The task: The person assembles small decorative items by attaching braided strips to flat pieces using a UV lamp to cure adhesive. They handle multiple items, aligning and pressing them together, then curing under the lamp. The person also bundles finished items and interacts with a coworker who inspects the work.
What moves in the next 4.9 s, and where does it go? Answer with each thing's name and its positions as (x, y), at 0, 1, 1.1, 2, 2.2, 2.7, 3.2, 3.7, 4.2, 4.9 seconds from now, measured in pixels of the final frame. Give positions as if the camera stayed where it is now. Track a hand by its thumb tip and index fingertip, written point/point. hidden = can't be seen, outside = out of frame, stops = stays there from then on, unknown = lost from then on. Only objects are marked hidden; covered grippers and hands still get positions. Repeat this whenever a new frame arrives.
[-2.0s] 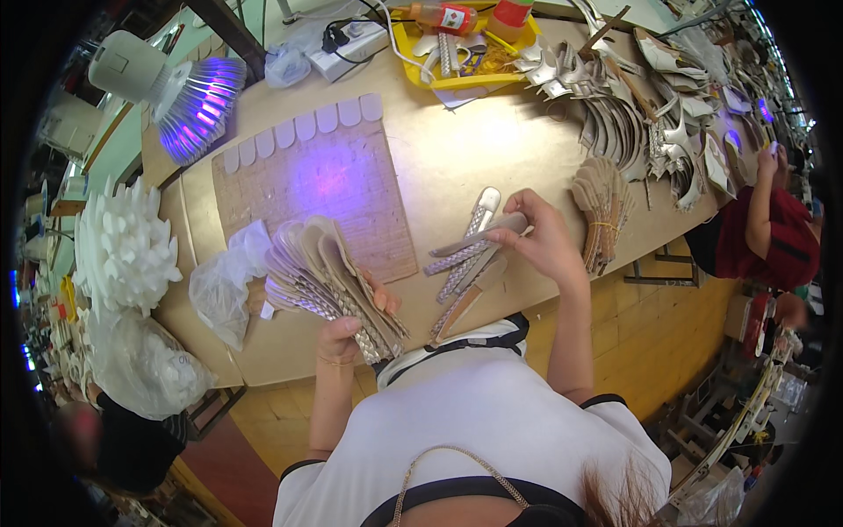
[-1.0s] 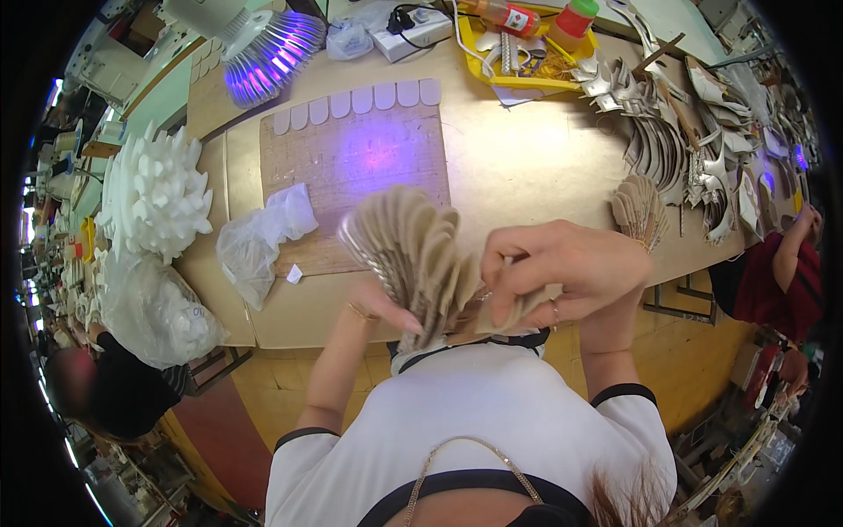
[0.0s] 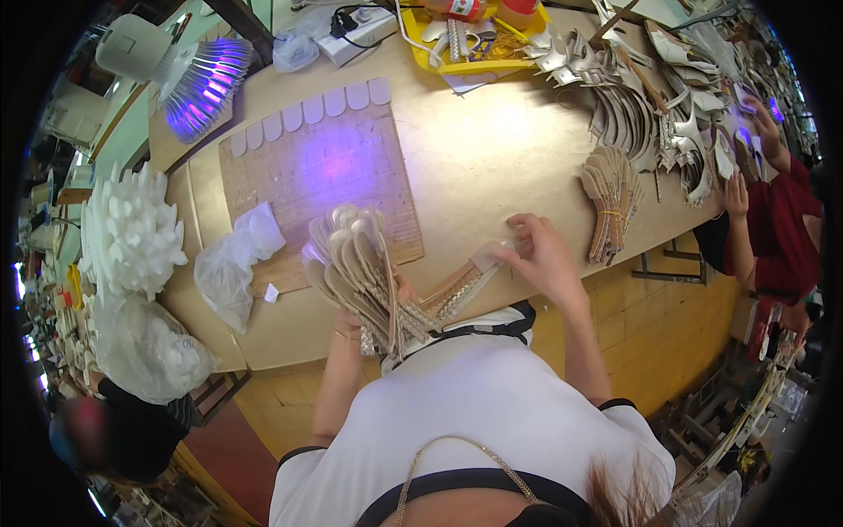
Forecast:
fanned bundle of braided straps: (365, 277) (389, 265) (388, 263) (367, 248) (379, 249) (394, 247) (384, 256) (359, 263) (383, 263) (402, 244)
braided strap with tan backing: (454, 282) (434, 229) (445, 225) (473, 243) (449, 256) (427, 256) hidden hidden hidden hidden
silver braided strap: (466, 294) (466, 294) (466, 294) (466, 294) (466, 294) (466, 294) (466, 294) (463, 270) (427, 262) hidden
left hand: (349, 289)/(391, 265) (388, 264)/(421, 253) (373, 256)/(415, 251) (368, 297)/(405, 234) (387, 299)/(415, 237) (404, 287)/(419, 242) (356, 259)/(392, 210) (330, 268)/(377, 230) (375, 297)/(416, 257) (410, 276)/(430, 245)
right hand: (499, 252)/(514, 227) (461, 225)/(430, 186) (437, 227)/(422, 187) (468, 215)/(470, 206) (441, 235)/(441, 229) (415, 209)/(412, 199) (486, 234)/(493, 197) (483, 271)/(481, 250) (404, 248)/(395, 210) (415, 208)/(420, 188)

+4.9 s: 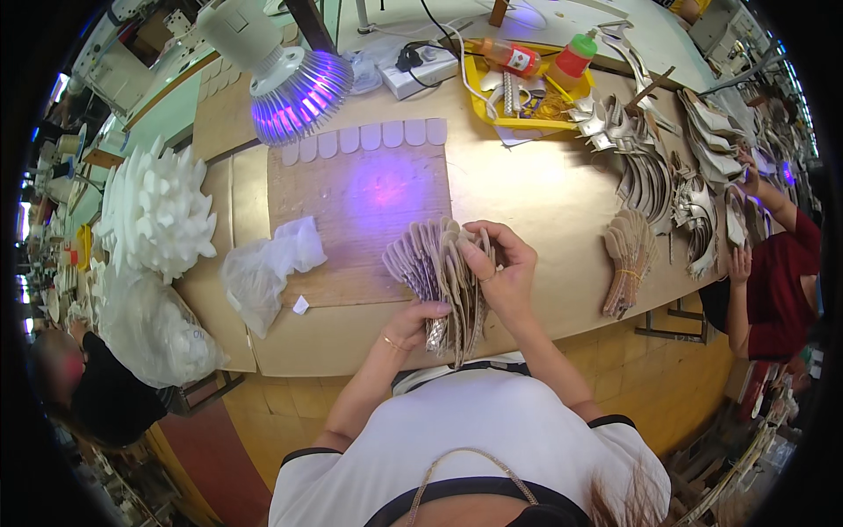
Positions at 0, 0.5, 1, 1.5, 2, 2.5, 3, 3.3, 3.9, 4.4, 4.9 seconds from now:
fanned bundle of braided straps: (440, 278) (445, 275) (437, 268) (437, 262) (434, 269) (441, 290) (456, 338) (460, 344) (447, 340) (448, 332) (432, 297)
left hand: (442, 309)/(461, 283) (440, 293)/(462, 280) (451, 288)/(456, 269) (451, 277)/(453, 254) (455, 296)/(441, 261) (463, 318)/(449, 282) (470, 357)/(456, 340) (480, 373)/(470, 348) (473, 364)/(465, 337) (481, 353)/(475, 331) (459, 319)/(457, 290)
right hand: (462, 247)/(468, 230) (475, 229)/(466, 212) (441, 272)/(459, 216) (475, 250)/(484, 214) (462, 261)/(474, 213) (448, 282)/(459, 243) (499, 294)/(482, 283) (480, 346)/(500, 285) (477, 338)/(484, 285) (483, 333)/(492, 282) (487, 294)/(475, 256)

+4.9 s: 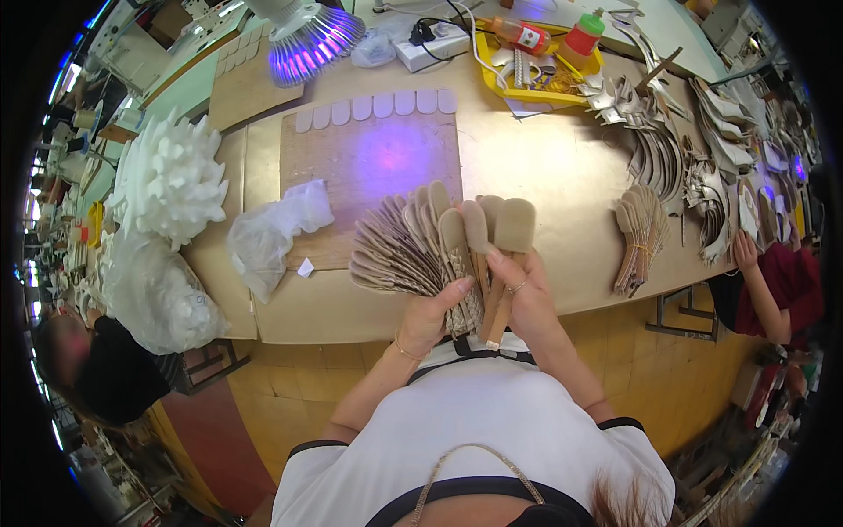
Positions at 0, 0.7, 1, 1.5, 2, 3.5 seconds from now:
fanned bundle of braided straps: (437, 257) (446, 253) (455, 256) (452, 260) (459, 253) (453, 232)
left hand: (465, 282)/(464, 254) (458, 285)/(470, 258) (469, 284)/(477, 264) (455, 274)/(474, 264) (459, 274)/(480, 266) (489, 269)/(482, 245)
right hand: (494, 250)/(483, 215) (503, 269)/(488, 225) (501, 265)/(486, 220) (493, 245)/(490, 211) (519, 215)/(506, 216) (467, 227)/(493, 206)

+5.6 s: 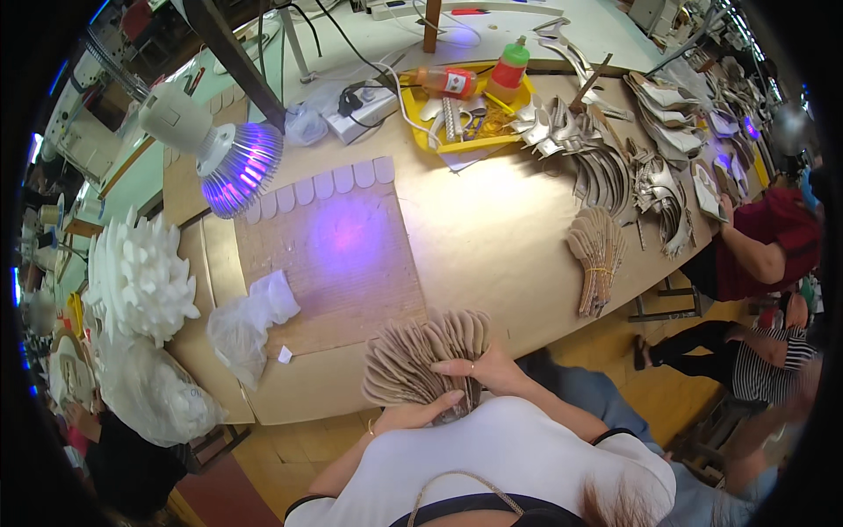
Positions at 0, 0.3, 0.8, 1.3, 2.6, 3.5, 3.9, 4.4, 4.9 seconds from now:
fanned bundle of braided straps: (427, 360) (424, 361) (413, 342) (403, 345) (455, 319) (431, 347) (428, 349) (425, 343) (419, 340)
left hand: (461, 393)/(451, 363) (451, 387)/(443, 364) (454, 376)/(454, 357) (429, 373)/(420, 356) (468, 346)/(457, 320) (453, 374)/(440, 348) (454, 376)/(441, 346) (451, 374)/(434, 336) (445, 368)/(427, 335)
right hand: (436, 365)/(444, 317) (436, 372)/(436, 329) (420, 346)/(426, 305) (421, 359)/(420, 322) (465, 318)/(462, 295) (440, 349)/(440, 321) (439, 355)/(438, 327) (439, 348)/(437, 320) (435, 345)/(431, 312)

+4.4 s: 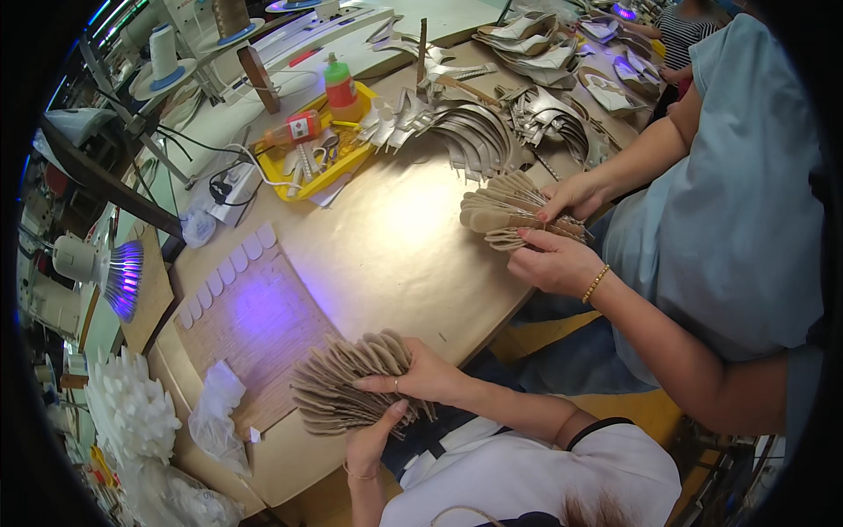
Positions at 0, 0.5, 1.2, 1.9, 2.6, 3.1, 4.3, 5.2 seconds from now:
fanned bundle of braided straps: (358, 385) (348, 384) (348, 386) (354, 380) (346, 380) (345, 379) (343, 349) (352, 338)
left hand: (404, 405)/(375, 375) (394, 402)/(366, 376) (393, 405)/(367, 381) (404, 402)/(378, 378) (396, 400)/(374, 380) (396, 402)/(367, 376) (390, 380)/(364, 354) (401, 374)/(376, 348)
right hand: (361, 384)/(356, 358) (352, 384)/(344, 353) (357, 386)/(351, 355) (371, 374)/(362, 340) (360, 375)/(350, 344) (360, 375)/(352, 345) (366, 346)/(357, 311) (379, 335)/(367, 302)

